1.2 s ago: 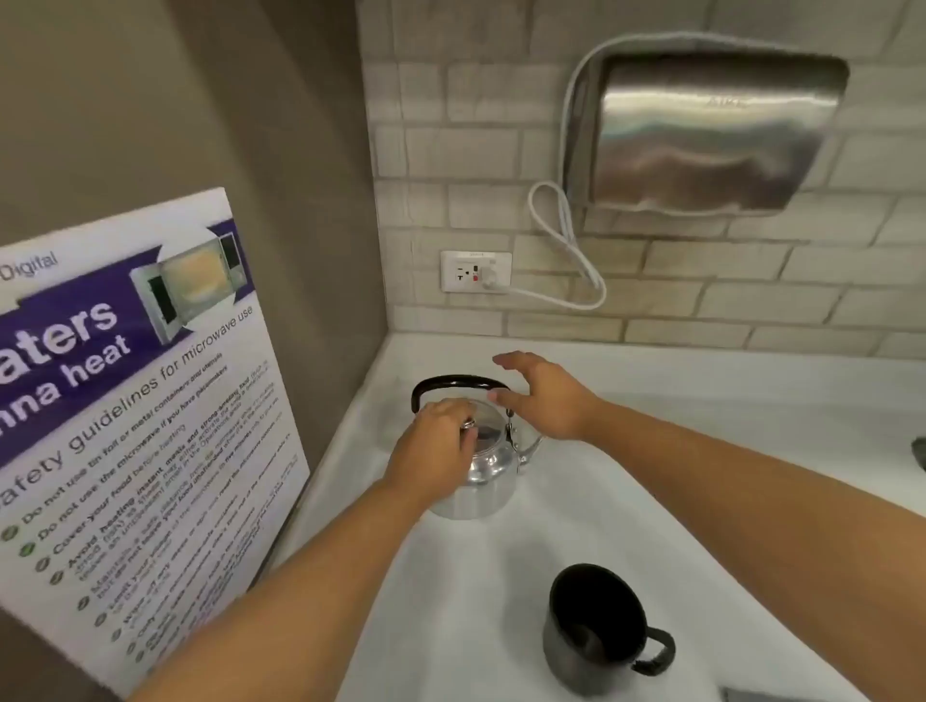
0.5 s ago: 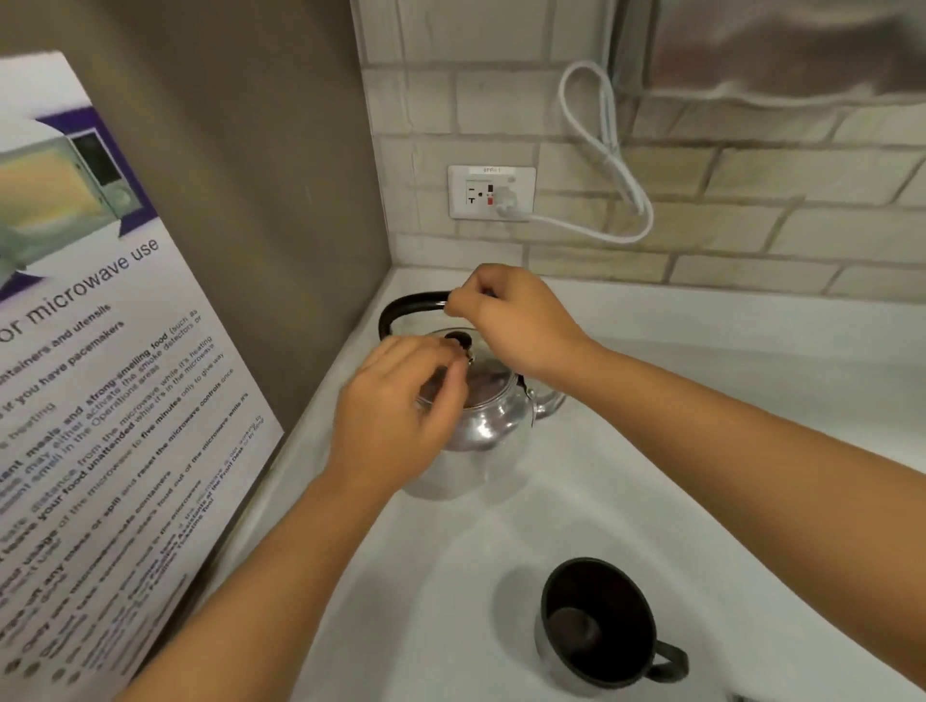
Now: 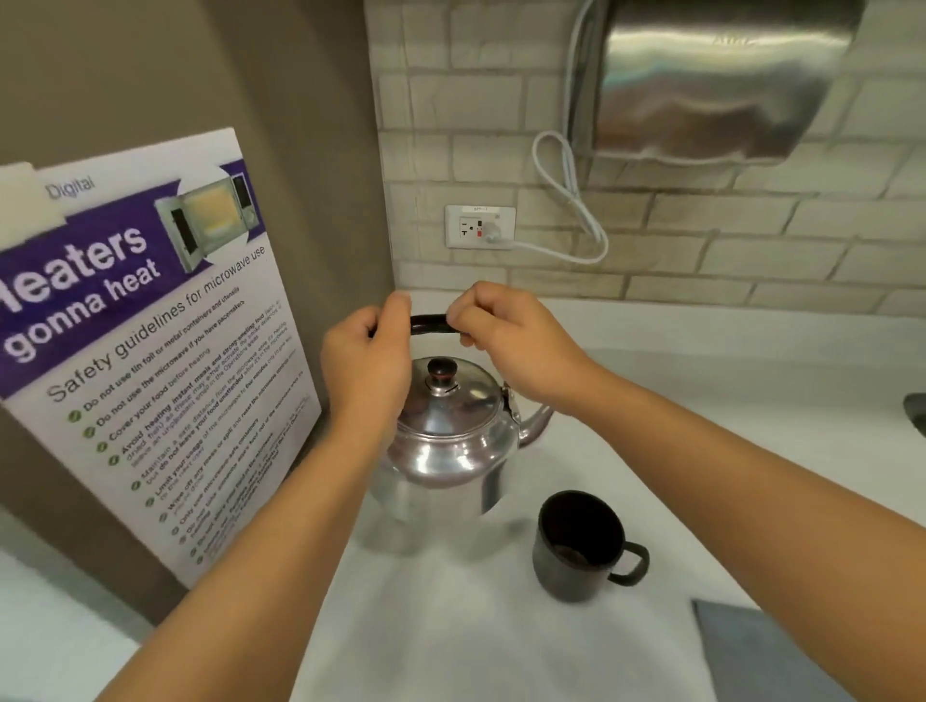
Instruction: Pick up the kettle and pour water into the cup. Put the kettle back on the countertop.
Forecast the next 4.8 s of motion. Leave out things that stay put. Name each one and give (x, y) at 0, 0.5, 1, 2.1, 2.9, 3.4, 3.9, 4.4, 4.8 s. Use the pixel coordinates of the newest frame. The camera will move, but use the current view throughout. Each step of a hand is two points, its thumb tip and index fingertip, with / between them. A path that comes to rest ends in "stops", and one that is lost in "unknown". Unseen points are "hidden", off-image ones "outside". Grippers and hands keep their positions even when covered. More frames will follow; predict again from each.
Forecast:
silver kettle with black handle: (446, 441) (413, 551) (460, 545) (449, 509) (451, 508) (460, 522) (450, 481) (467, 407) (473, 398)
left hand: (400, 293)/(388, 346) (388, 369)/(372, 429) (457, 373)/(445, 424) (493, 338)/(469, 373) (493, 339)/(465, 373) (473, 349)/(456, 392) (424, 315)/(401, 342) (441, 310)/(428, 334) (446, 321)/(432, 344)
right hand: (451, 310)/(449, 329) (651, 512)/(631, 531) (639, 531)/(638, 575) (642, 524)/(638, 569) (642, 523)/(641, 570) (641, 523)/(642, 571) (623, 442)/(625, 470) (502, 329)/(505, 326) (502, 334)/(501, 336)

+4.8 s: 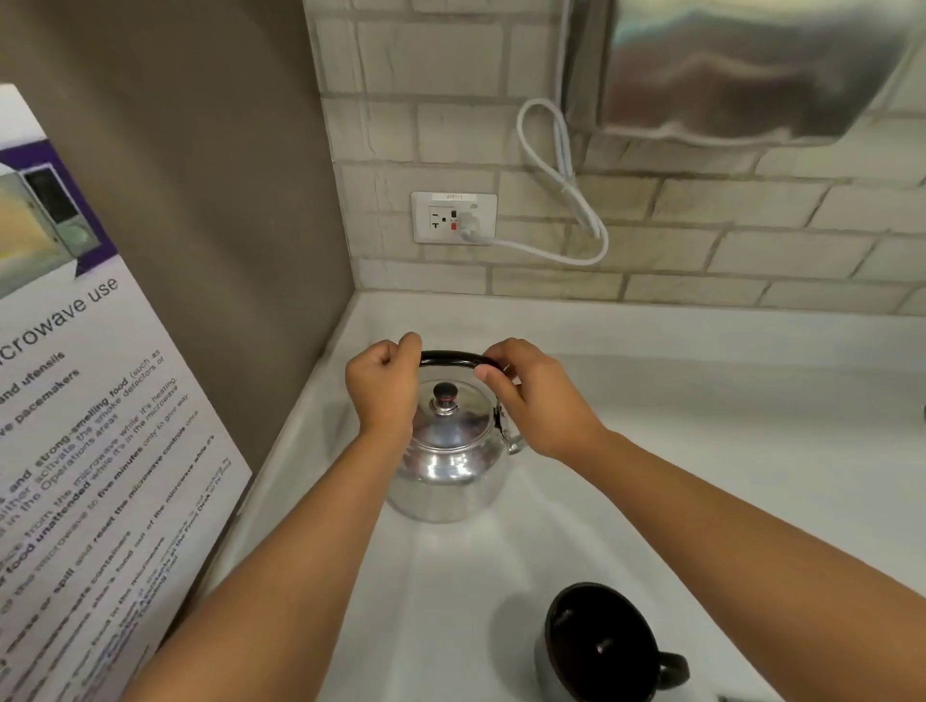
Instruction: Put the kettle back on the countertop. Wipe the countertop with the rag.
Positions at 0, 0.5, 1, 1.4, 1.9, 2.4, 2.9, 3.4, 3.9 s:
gray folded rag: outside outside outside outside outside (684, 528) outside (426, 619) (437, 598)
left hand: (412, 345)/(395, 378) (410, 323)/(412, 344) (421, 349)/(419, 362) (409, 342)/(400, 344) (479, 679)/(455, 605) outside/(452, 618) (463, 691)/(452, 623) (354, 643)/(367, 596) (465, 687)/(462, 602)
right hand: (483, 364)/(482, 364) (479, 347)/(483, 355) (474, 355)/(480, 368) (524, 351)/(524, 356) outside (660, 563)/(656, 509) outside (375, 694)/(398, 594) outside/(705, 694)

